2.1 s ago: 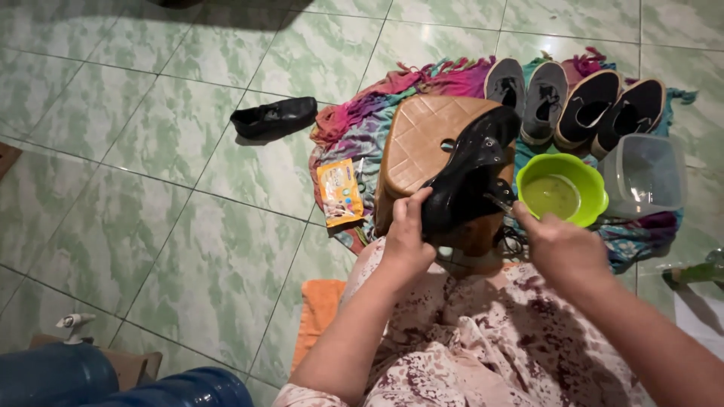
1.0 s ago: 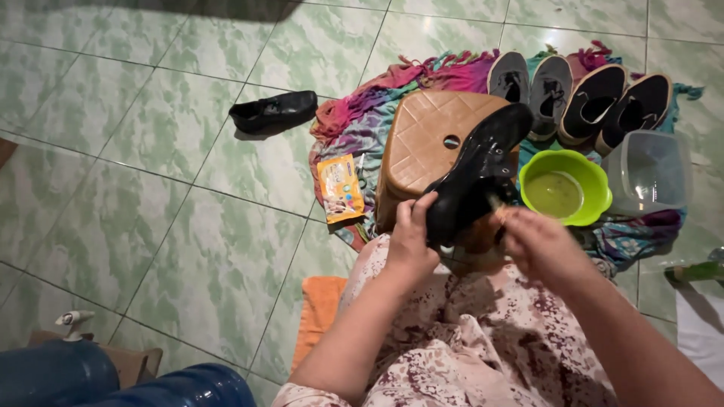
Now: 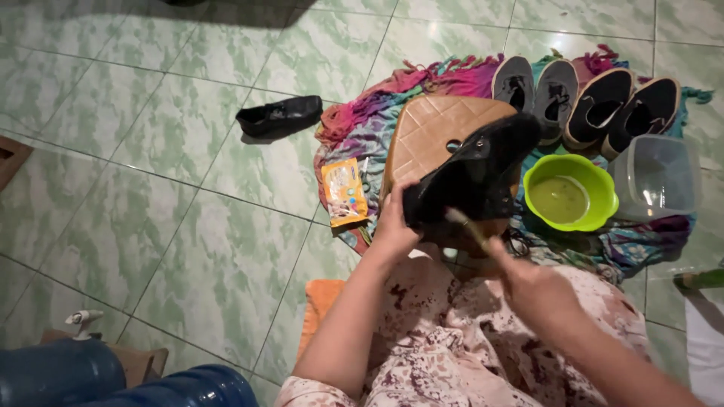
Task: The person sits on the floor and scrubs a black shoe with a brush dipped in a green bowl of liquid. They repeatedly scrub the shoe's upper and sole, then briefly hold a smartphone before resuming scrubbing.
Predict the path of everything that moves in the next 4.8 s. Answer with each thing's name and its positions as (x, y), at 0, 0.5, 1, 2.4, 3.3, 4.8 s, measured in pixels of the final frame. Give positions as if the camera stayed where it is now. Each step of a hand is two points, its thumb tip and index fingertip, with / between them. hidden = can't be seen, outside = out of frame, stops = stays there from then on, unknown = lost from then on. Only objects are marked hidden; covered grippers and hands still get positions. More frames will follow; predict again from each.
black leather shoe: (469, 179) (477, 157) (471, 162) (443, 193) (441, 201) (452, 205)
toothbrush: (477, 234) (582, 130) (535, 158) (526, 182) (544, 163) (482, 213)
left hand: (422, 230)/(418, 182) (449, 178)/(433, 156) (464, 137)/(467, 148) (424, 210)/(397, 201) (473, 237)/(462, 196) (397, 189)/(464, 177)
right hand: (520, 277)/(500, 235) (582, 169)/(577, 153) (547, 177)/(544, 170) (529, 209)/(524, 210) (543, 202)/(536, 208) (510, 229)/(506, 232)

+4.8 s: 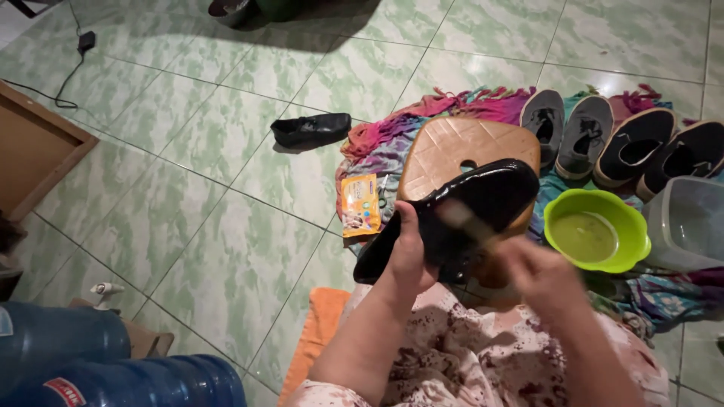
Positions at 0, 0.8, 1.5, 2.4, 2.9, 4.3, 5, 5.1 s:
black leather shoe: (449, 220) (447, 219) (433, 213) (425, 217) (423, 218) (424, 215) stops
toothbrush: (482, 234) (469, 237) (506, 217) (518, 207) (525, 204) (484, 235) (486, 233) (469, 248)
left hand: (396, 199)/(466, 196) (385, 204)/(448, 206) (372, 199)/(437, 193) (365, 195)/(432, 193) (362, 191)/(433, 188) (354, 189)/(415, 188) (352, 191)/(415, 189) (348, 191)/(412, 186)
right hand: (509, 253)/(505, 256) (493, 259)/(493, 259) (516, 245)/(507, 240) (527, 231)/(522, 229) (534, 227)/(530, 226) (499, 255)/(495, 251) (503, 252)/(498, 248) (494, 260)/(491, 259)

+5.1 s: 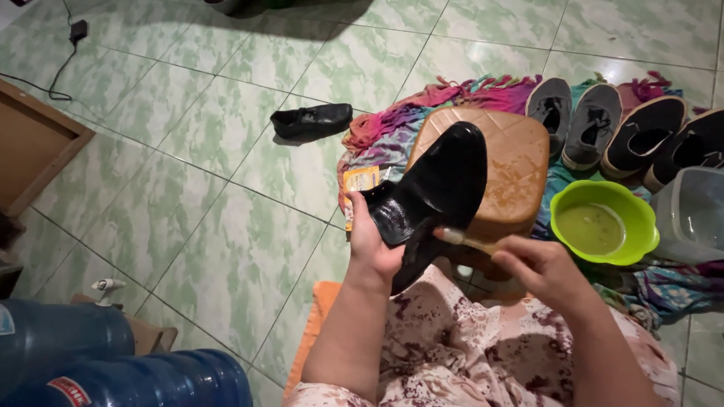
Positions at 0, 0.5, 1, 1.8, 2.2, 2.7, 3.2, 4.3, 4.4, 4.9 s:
black leather shoe: (430, 205) (432, 212) (450, 218) (452, 221) (444, 210) (431, 217) (430, 222) (457, 215) (452, 219) (450, 219)
toothbrush: (475, 243) (487, 243) (461, 252) (501, 217) (520, 205) (484, 215) (516, 212) (498, 220) (539, 197) (487, 221)
left hand: (352, 187)/(418, 181) (372, 199)/(414, 195) (386, 196)/(430, 196) (381, 202)/(453, 196) (399, 210)/(444, 206) (418, 230)/(443, 204) (462, 266)/(464, 207) (388, 221)/(465, 193) (390, 220)/(462, 197) (397, 217)/(457, 193)
right hand: (501, 256)/(498, 254) (511, 257)/(505, 257) (493, 268)/(492, 265) (510, 246)/(515, 249) (524, 242)/(520, 248) (508, 243)/(500, 250) (536, 243)/(528, 250) (511, 245)/(514, 247) (546, 230)/(545, 241) (514, 241)/(515, 253)

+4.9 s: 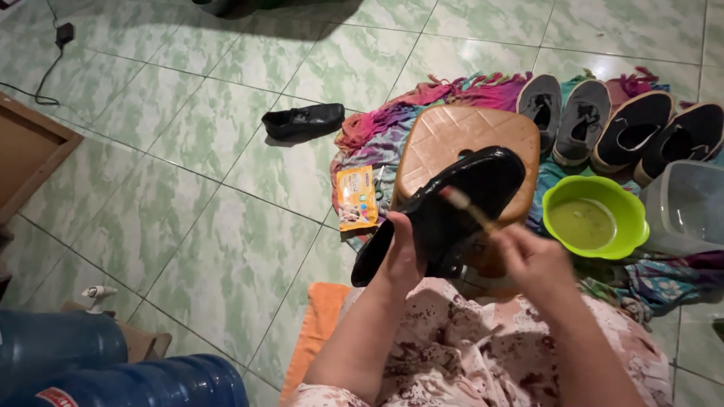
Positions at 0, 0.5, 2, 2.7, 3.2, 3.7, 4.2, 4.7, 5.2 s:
black leather shoe: (441, 215) (429, 210) (460, 218) (447, 217) (432, 207) (434, 214) (429, 206) (411, 200) (418, 207)
toothbrush: (478, 217) (498, 216) (475, 224) (471, 227) (469, 232) (461, 231) (446, 242) (496, 203) (575, 186)
left hand: (388, 214)/(448, 190) (372, 208)/(425, 190) (401, 207)/(454, 207) (391, 210)/(445, 196) (354, 197)/(429, 183) (357, 190)/(425, 191) (360, 203)/(416, 205) (342, 190)/(410, 174) (361, 191)/(425, 179)
right hand: (505, 235)/(506, 247) (512, 237)/(506, 241) (489, 248)/(490, 253) (491, 250)/(491, 262) (496, 256)/(494, 264) (475, 257)/(488, 267) (473, 257)/(479, 267) (507, 233)/(502, 232) (585, 208)/(594, 210)

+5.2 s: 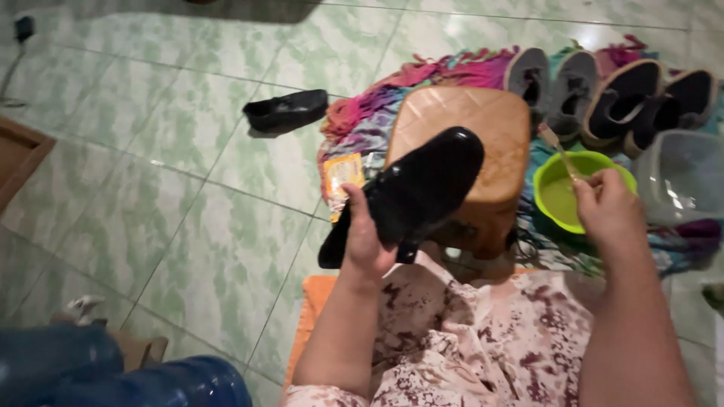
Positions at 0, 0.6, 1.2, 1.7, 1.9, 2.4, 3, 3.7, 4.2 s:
black leather shoe: (407, 197) (397, 177) (402, 182) (399, 184) (400, 187) (393, 192) (406, 192) (385, 195) (393, 202)
toothbrush: (568, 164) (589, 213) (635, 225) (605, 245) (574, 182) (473, 186) (491, 173) (477, 169) (501, 155)
left hand: (347, 183)/(413, 166) (351, 173)/(398, 151) (352, 174)/(408, 156) (349, 176)/(411, 157) (348, 175)/(413, 156) (341, 176)/(412, 165) (359, 183)/(407, 170) (437, 223)/(408, 178) (456, 238)/(436, 210)
right hand: (578, 187)/(587, 188) (607, 228)/(602, 223) (631, 252)/(625, 252) (626, 262)/(625, 261) (589, 206)/(584, 202) (493, 200)/(487, 202) (496, 196)/(495, 197) (497, 197)/(493, 194) (505, 185)/(506, 186)

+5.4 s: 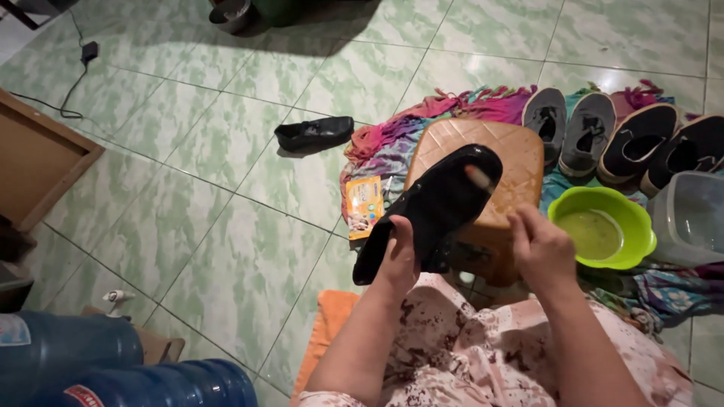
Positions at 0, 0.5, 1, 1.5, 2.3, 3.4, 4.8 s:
black leather shoe: (430, 211) (411, 212) (403, 220) (400, 229) (407, 233) (441, 224) (428, 221)
toothbrush: (499, 199) (460, 232) (478, 227) (503, 216) (505, 226) (447, 240) (442, 252)
left hand: (421, 215)/(432, 200) (372, 202)/(407, 200) (361, 204)/(396, 198) (375, 212)/(402, 210) (410, 222)/(402, 243) (394, 202)/(431, 220) (370, 203)/(414, 206)
right hand: (514, 217)/(514, 215) (489, 244)/(489, 231) (509, 238)/(503, 224) (524, 232)/(519, 225) (522, 242)/(516, 239) (465, 254)/(472, 255) (466, 260)/(468, 259)

